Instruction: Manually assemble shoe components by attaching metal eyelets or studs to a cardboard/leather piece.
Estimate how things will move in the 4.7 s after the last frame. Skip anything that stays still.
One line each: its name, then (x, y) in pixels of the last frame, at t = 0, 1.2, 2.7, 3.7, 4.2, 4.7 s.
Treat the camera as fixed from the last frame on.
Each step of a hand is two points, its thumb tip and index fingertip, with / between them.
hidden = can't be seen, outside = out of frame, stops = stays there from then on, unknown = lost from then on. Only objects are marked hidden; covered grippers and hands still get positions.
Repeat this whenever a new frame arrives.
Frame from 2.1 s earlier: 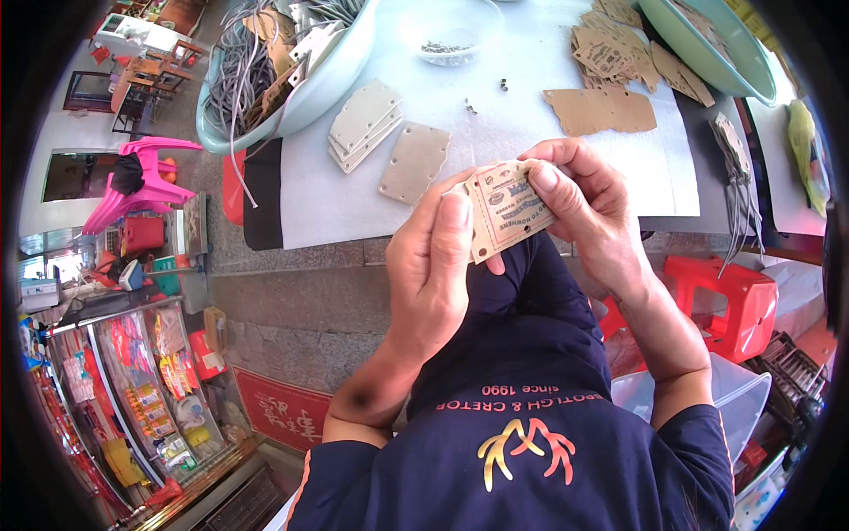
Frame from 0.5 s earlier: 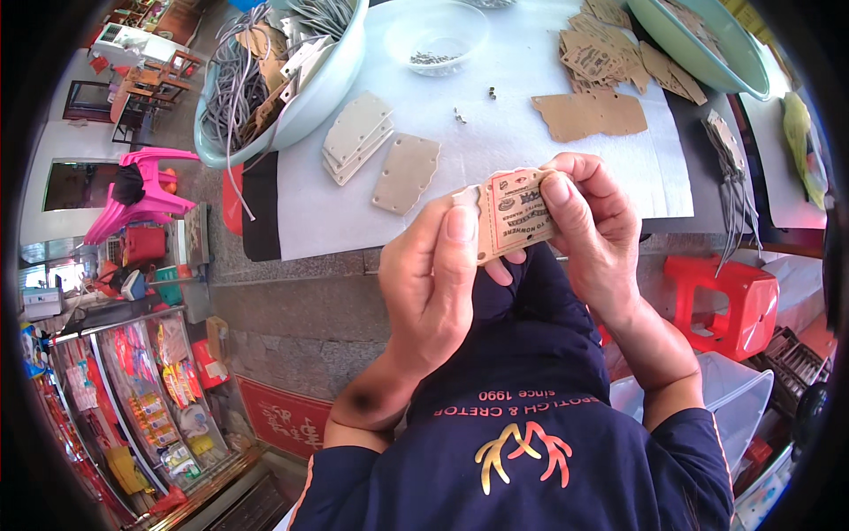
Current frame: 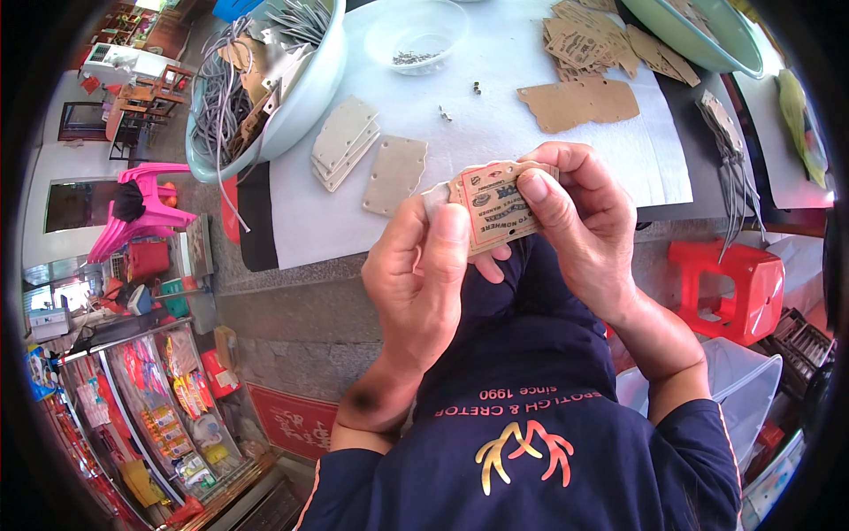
printed brown cardboard tag with grey backing: (496, 204) (430, 219) (423, 210) (421, 186) (417, 179) (415, 181)
left hand: (442, 208)/(480, 198) (398, 216)/(413, 199) (391, 204)/(408, 187) (394, 177)/(409, 167) (388, 171)/(404, 156) (385, 175)/(398, 156)
right hand: (530, 181)/(523, 160) (448, 103)/(462, 97) (444, 106)/(450, 104) (444, 108)/(443, 106) (436, 103)/(438, 101) (442, 113)/(441, 108)

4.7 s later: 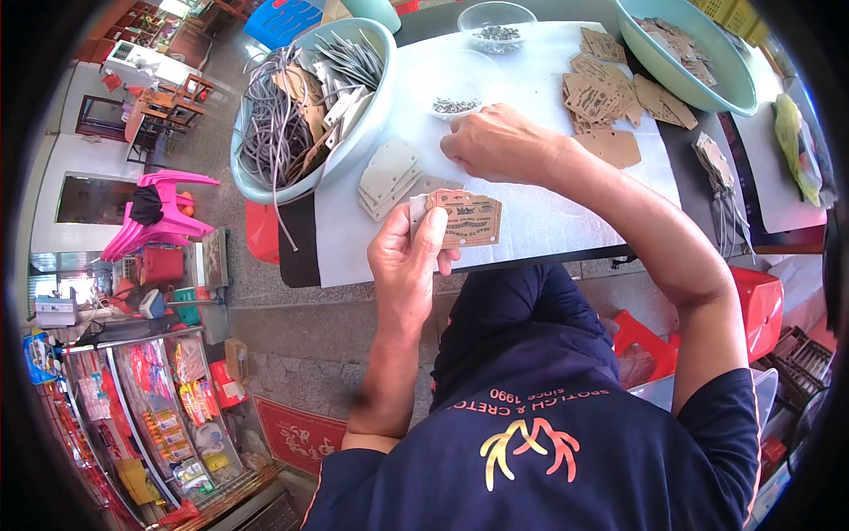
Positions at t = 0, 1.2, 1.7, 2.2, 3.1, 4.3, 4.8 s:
printed brown cardboard tag with grey backing: (459, 219) (443, 224) (462, 221) (509, 234) (532, 256) (513, 221) (508, 220)
left hand: (436, 213)/(445, 197) (417, 216)/(424, 202) (438, 214)/(446, 202) (489, 221)/(495, 214) (523, 243)/(518, 244) (510, 216)/(503, 202) (497, 202)/(493, 191)
right hand: (475, 157)/(474, 152) (532, 213)/(537, 205) (527, 202)/(532, 194) (520, 184)/(522, 186) (534, 217)/(540, 226) (528, 211)/(516, 208) (519, 199)/(510, 195)

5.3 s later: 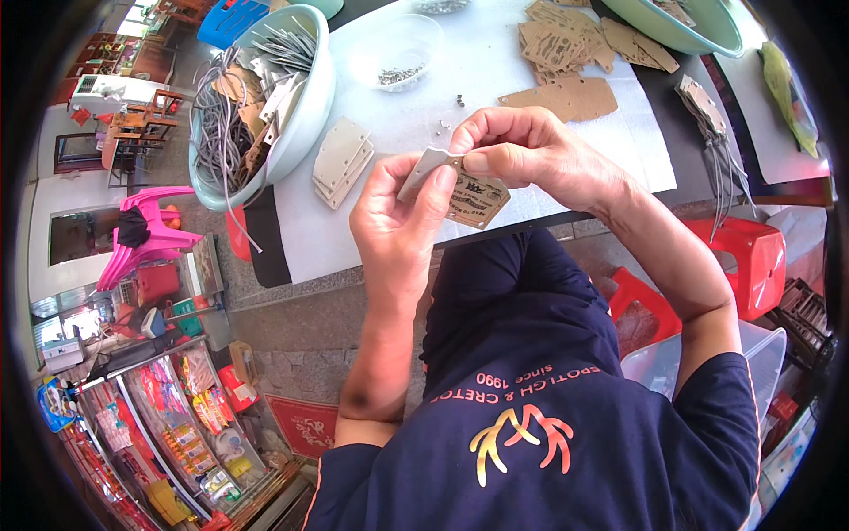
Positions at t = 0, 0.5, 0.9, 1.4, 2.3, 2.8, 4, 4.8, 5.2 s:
printed brown cardboard tag with grey backing: (463, 189) (456, 220) (433, 235) (414, 232) (417, 218) (416, 214) (413, 201) (403, 190) (419, 193)
left hand: (441, 173)/(433, 158) (437, 203)/(435, 183) (429, 226)/(414, 197) (407, 225)/(394, 194) (409, 208)/(400, 185) (403, 203)/(396, 181) (404, 193)/(390, 164) (395, 179)/(380, 154) (412, 181)/(396, 155)
right hand: (473, 165)/(459, 164) (467, 187)/(468, 186) (453, 166)/(460, 168) (458, 122)/(464, 115) (473, 132)/(472, 123) (471, 125)/(480, 119) (467, 116)/(474, 111) (463, 142)/(467, 138) (457, 173)/(459, 182)

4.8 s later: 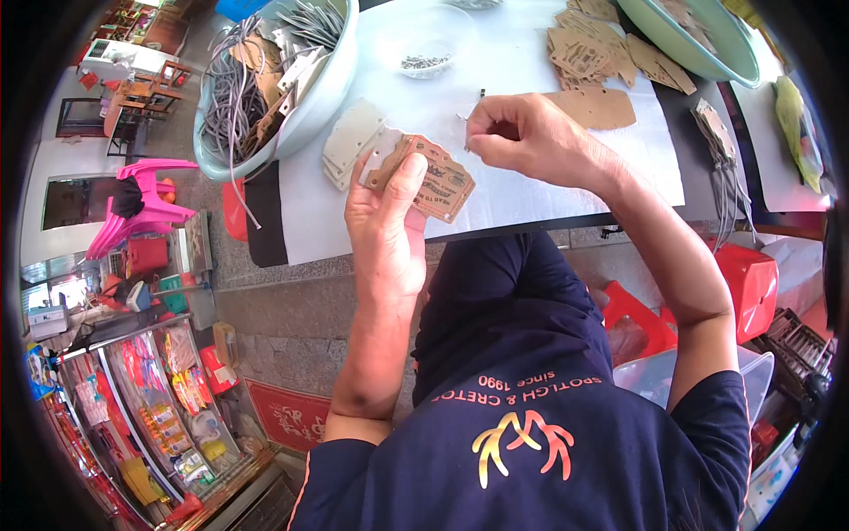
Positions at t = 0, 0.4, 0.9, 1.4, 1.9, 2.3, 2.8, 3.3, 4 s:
printed brown cardboard tag with grey backing: (422, 175) (438, 180) (442, 183) (444, 178) (444, 174) (444, 170) (440, 165) (452, 171) (451, 172)
left hand: (416, 163)/(401, 137) (434, 167)/(419, 138) (441, 172)/(422, 138) (438, 167)/(415, 133) stops
right hand: (484, 136)/(488, 132) (478, 165)/(478, 175) (480, 170)/(475, 177) (483, 169)/(475, 171) (481, 177)/(472, 165) (478, 170)/(471, 161) (474, 153)/(466, 153) (489, 147)/(478, 165) (486, 152)/(483, 170)

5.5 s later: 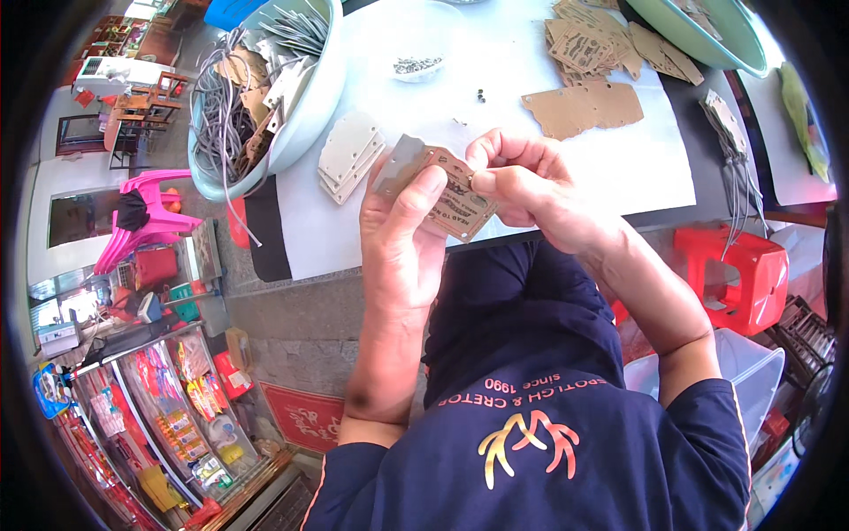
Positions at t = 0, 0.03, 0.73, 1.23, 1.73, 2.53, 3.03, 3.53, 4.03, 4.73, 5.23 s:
printed brown cardboard tag with grey backing: (440, 189) (440, 188) (433, 200) (415, 218) (414, 214) (420, 194) (411, 178) (419, 172) (417, 172) stops
small metal eyelet: (460, 122) (460, 122) (460, 122) (460, 122) hidden hidden (480, 170) (477, 173) hidden hidden hidden
left hand: (429, 175)/(416, 140) (430, 175)/(417, 142) (435, 196)/(429, 168) (421, 210)/(414, 187) (421, 205)/(413, 183) (424, 184)/(423, 159) (417, 171)/(410, 142) stops
right hand: (479, 177)/(473, 173) (480, 178)/(474, 175) (474, 191)/(474, 182) (481, 117)/(483, 111) (460, 110)/(470, 104) (511, 145)/(519, 138) (499, 166)/(504, 157) (477, 174)/(473, 189) (482, 181)/(477, 192) (480, 180)/(477, 197) (480, 171)/(471, 181)

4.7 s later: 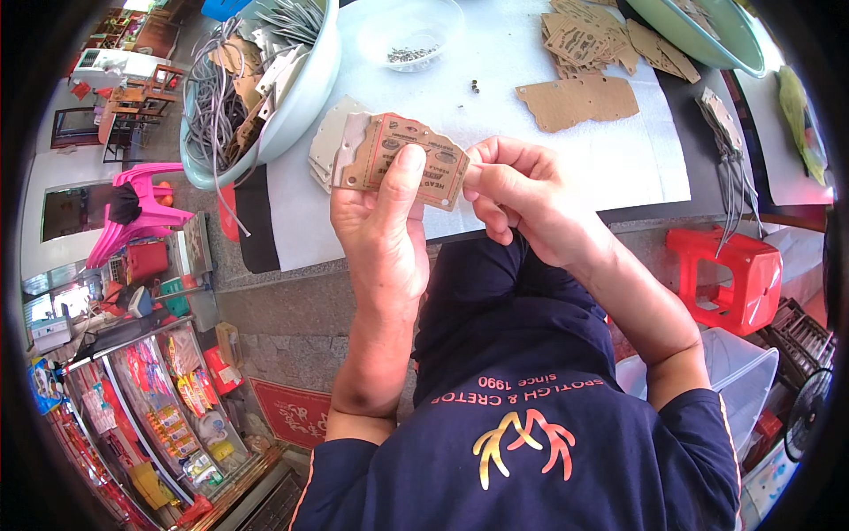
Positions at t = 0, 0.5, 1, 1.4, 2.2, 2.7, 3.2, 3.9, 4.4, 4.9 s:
printed brown cardboard tag with grey backing: (405, 159) (402, 160) (401, 160) (397, 164) (406, 161) (413, 167) (419, 167) (421, 166) (429, 162) (421, 166)
left hand: (409, 156)/(395, 121) (413, 155)/(399, 123) (409, 156)/(391, 122) (400, 157)/(386, 133) (407, 161)/(399, 129) (395, 160)/(401, 131) (406, 158)/(402, 129) (382, 151)/(405, 134) (418, 162)/(430, 136) (419, 169)/(440, 154)
right hand: (471, 169)/(469, 187) (472, 159)/(463, 170) (480, 151)/(468, 172) (471, 166)/(459, 178) (470, 167)/(467, 177) (476, 169)/(472, 177) (485, 164)/(481, 181) (480, 169)/(472, 179) (488, 163)/(485, 174) (498, 134)/(499, 134)

